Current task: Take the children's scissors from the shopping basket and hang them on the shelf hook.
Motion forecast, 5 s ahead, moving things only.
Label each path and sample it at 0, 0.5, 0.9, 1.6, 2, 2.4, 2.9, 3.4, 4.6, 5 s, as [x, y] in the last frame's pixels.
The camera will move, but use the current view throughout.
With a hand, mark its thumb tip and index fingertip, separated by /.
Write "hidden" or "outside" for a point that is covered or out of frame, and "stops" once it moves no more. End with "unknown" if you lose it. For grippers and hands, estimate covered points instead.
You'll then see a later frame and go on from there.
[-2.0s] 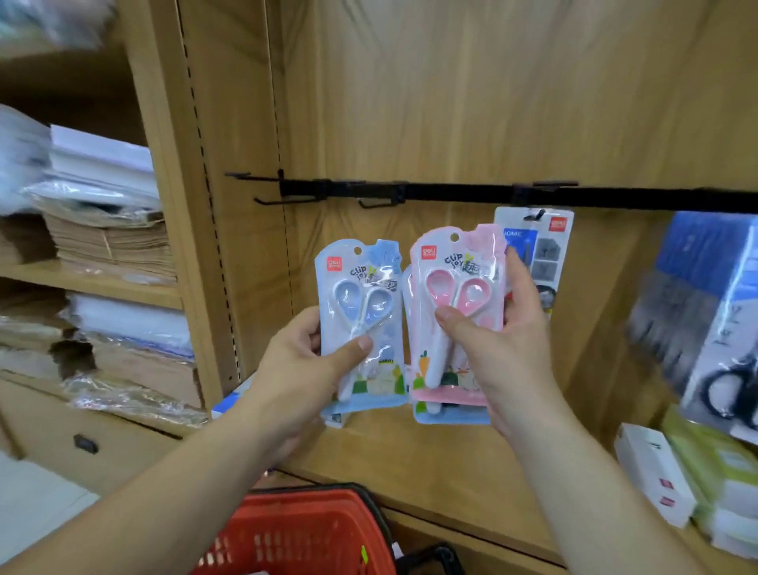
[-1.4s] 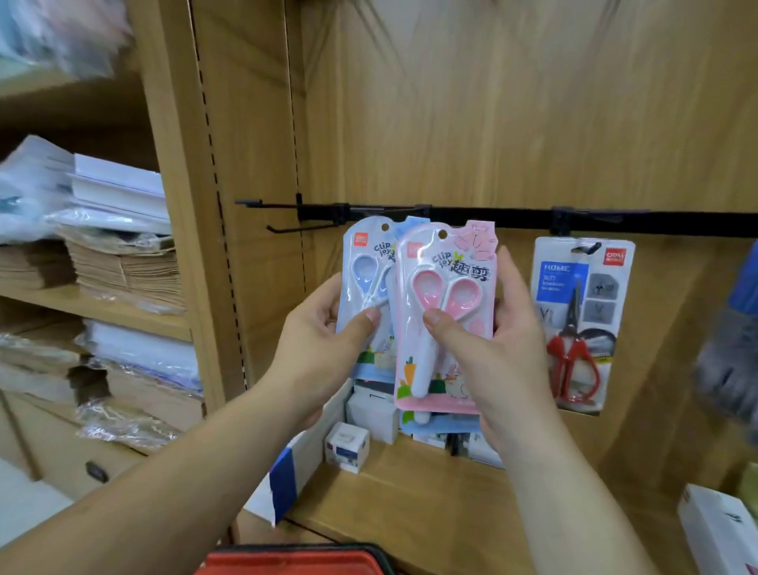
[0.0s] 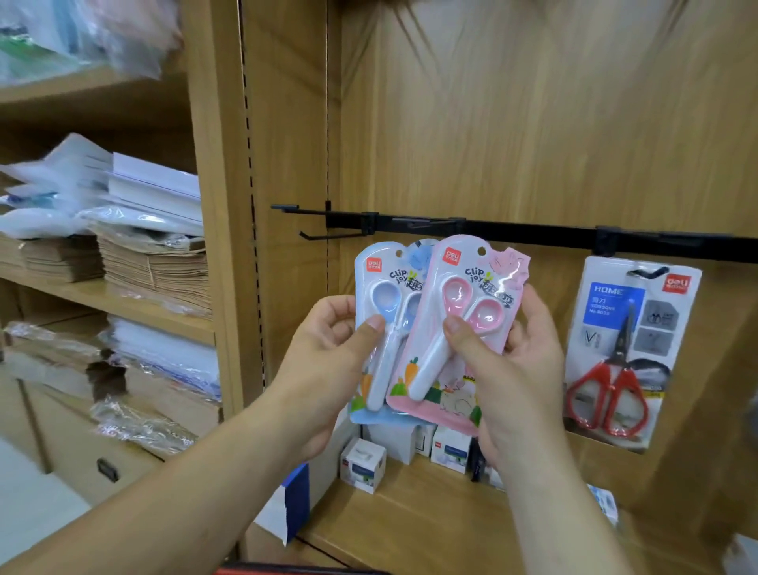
blue children's scissors pack: [388, 330] [396, 309] [402, 307] hidden hidden hidden hidden hidden hidden hidden
pink children's scissors pack: [462, 332] [458, 326] [455, 331] [411, 314] [422, 308] [437, 299] stops
left hand: [379, 317]/[377, 308] [387, 296]/[382, 256] [394, 301]/[391, 278] [403, 334]/[397, 280] [409, 327]/[409, 290] [397, 385]/[385, 340] outside outside outside outside
right hand: [449, 320]/[501, 272] [445, 316]/[499, 261] [442, 324]/[486, 269] [426, 314]/[462, 266] [439, 323]/[456, 287] [437, 363]/[441, 348] outside outside outside outside/[313, 574]

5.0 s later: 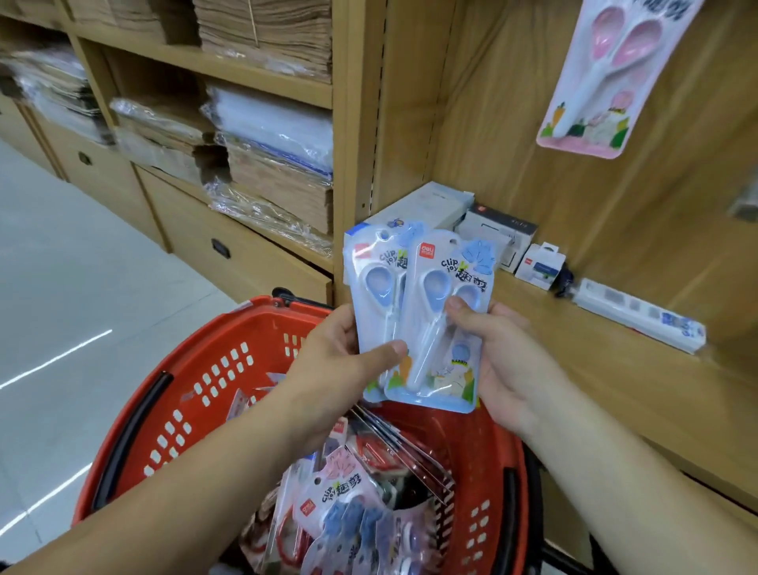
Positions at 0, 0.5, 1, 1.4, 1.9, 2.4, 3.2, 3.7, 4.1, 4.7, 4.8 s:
blue children's scissors pack: [379, 302] [537, 126] [620, 18] [621, 41] hidden hidden hidden hidden hidden hidden hidden
blue children's scissors pack: [443, 320] [631, 175] [668, 120] [684, 105] [606, 75] [585, 82] [604, 65] stops
blue children's scissors pack: hidden hidden hidden hidden hidden hidden hidden [315, 548] [315, 548] [319, 494] [306, 464]
blue children's scissors pack: hidden hidden hidden hidden hidden hidden hidden [339, 553] [339, 553] [329, 496] [321, 466]
blue children's scissors pack: hidden hidden hidden hidden hidden hidden hidden [366, 561] [366, 561] [342, 499] [338, 469]
blue children's scissors pack: hidden hidden hidden hidden hidden hidden hidden [388, 566] [390, 559] [378, 509] [369, 490]
left hand: [397, 347]/[393, 315] [525, 182]/[528, 142] [595, 74]/outside [604, 69]/outside [639, 100]/[646, 9] [593, 88]/[583, 10] [362, 330]/[373, 321] [344, 492]/[310, 491] [352, 516]/[320, 473] [333, 438]/[324, 445] [327, 401]/[321, 411]
right hand: [446, 307]/[444, 300] [685, 112]/[700, 98] outside outside [679, 11]/outside [681, 16]/outside [449, 271]/[442, 266] [341, 557]/[361, 478] outside/[389, 492] [360, 501]/[364, 454] [356, 465]/[361, 423]

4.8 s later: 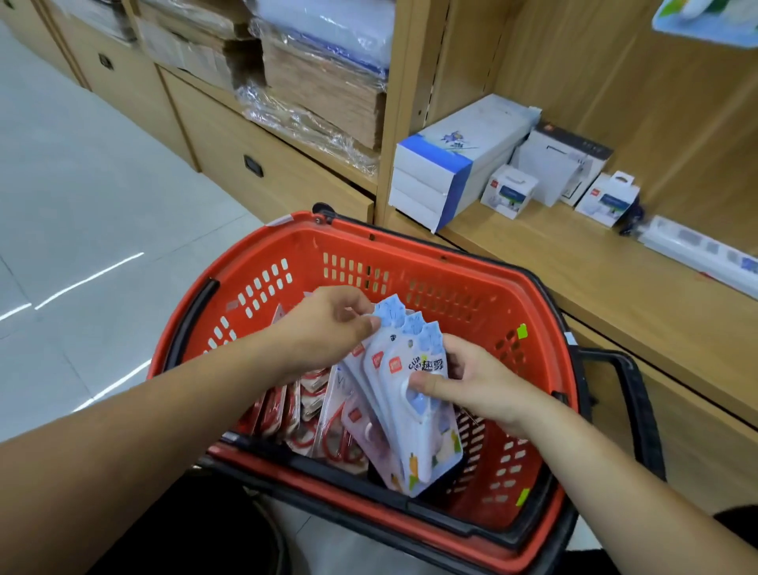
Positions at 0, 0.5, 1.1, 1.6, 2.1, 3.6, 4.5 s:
blue children's scissors pack: [359, 373] [379, 292] [420, 231] [581, 113] outside outside hidden
blue children's scissors pack: [373, 377] [413, 301] [473, 189] [649, 52] outside outside outside
blue children's scissors pack: [387, 382] [396, 288] [483, 206] hidden hidden hidden hidden
blue children's scissors pack: [419, 403] [423, 343] [479, 311] [657, 197] outside outside outside
left hand: [377, 317]/[371, 327] [381, 284]/[400, 285] [451, 240]/[445, 236] [589, 146]/[569, 134] outside outside outside
right hand: [407, 379]/[408, 343] [431, 305]/[427, 287] [489, 240]/[491, 240] [724, 59]/outside outside outside outside

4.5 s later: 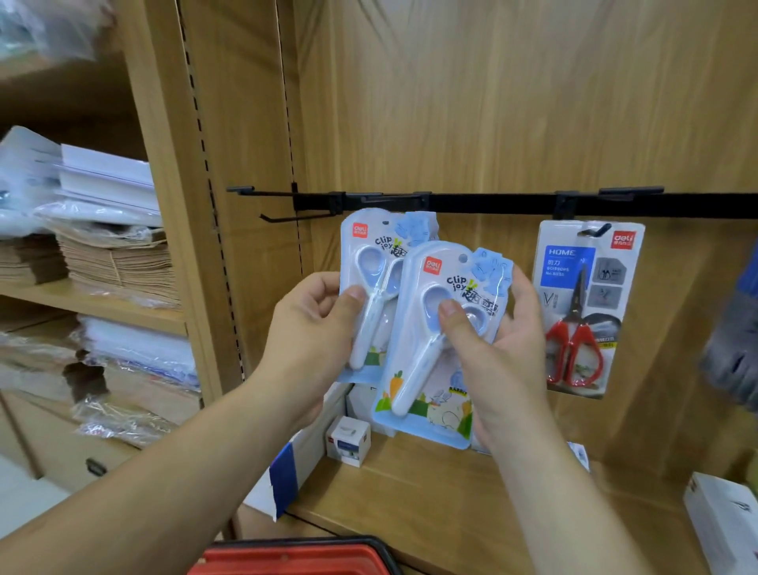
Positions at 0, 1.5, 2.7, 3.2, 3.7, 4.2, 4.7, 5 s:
blue children's scissors pack: hidden [362, 287] [358, 280] [358, 270] hidden hidden hidden hidden
blue children's scissors pack: [442, 344] [414, 332] [412, 320] [403, 329] [359, 289] [375, 289] [369, 284] [367, 289]
left hand: [355, 288]/[362, 291] [354, 273]/[356, 272] [352, 262]/[369, 278] [355, 282]/[343, 275] [372, 314]/[330, 252] [384, 308]/[352, 247] [369, 297]/[372, 279] [365, 300]/[369, 285]
right hand: [441, 301]/[497, 258] [410, 290]/[469, 242] [403, 285]/[466, 225] [409, 284]/[458, 230] [397, 268]/[425, 234] [408, 288]/[422, 268] [400, 280]/[418, 254] [399, 282]/[418, 254]

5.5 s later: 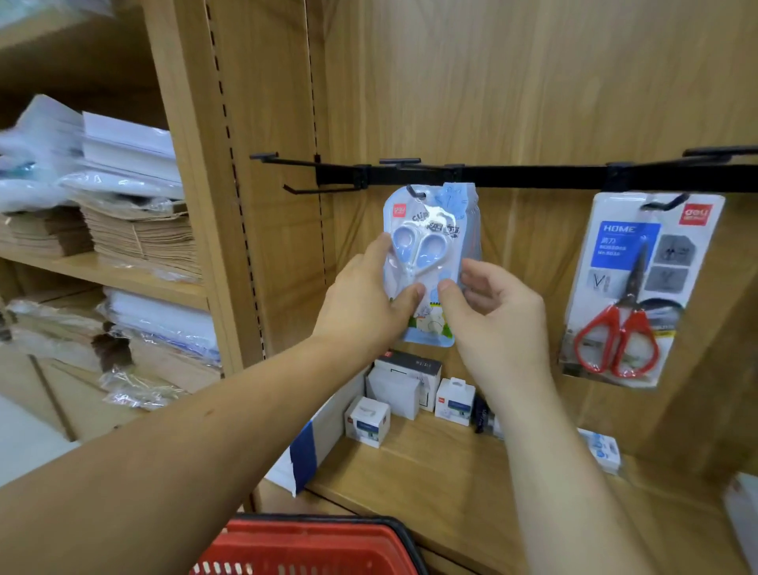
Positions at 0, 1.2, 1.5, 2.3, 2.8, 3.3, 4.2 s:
blue children's scissors pack: [425, 263] [408, 272] stops
left hand: [419, 283]/[387, 230] outside outside outside outside outside outside
right hand: [444, 280]/[453, 255] outside outside outside [241, 568]/[290, 544] outside outside/[283, 532]

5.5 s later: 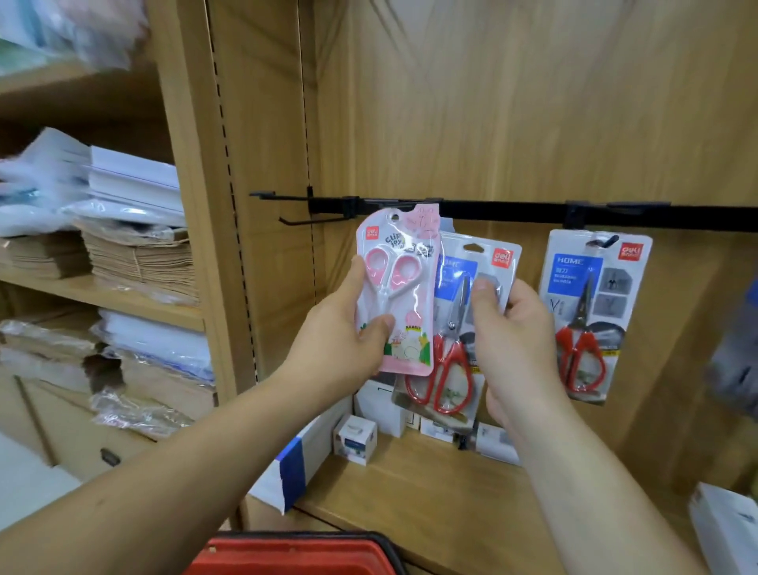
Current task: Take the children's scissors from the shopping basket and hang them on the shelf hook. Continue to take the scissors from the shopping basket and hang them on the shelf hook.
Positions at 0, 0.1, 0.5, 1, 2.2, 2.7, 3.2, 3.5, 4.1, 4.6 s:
red-handled scissors pack: [456, 332] [464, 325] [474, 319] [523, 338] [558, 316] [574, 308] [574, 308] [574, 308] hidden hidden
left hand: [391, 313]/[365, 246] [391, 312]/[375, 247] [388, 310]/[387, 270] [484, 350]/[502, 335] [544, 314]/[537, 328] [473, 427]/[476, 425] outside outside outside outside
right hand: [482, 277]/[466, 277] [491, 274]/[477, 273] [500, 270]/[490, 268] [576, 275]/[562, 276] [633, 305]/[643, 297] [504, 399]/[512, 405] outside outside outside outside

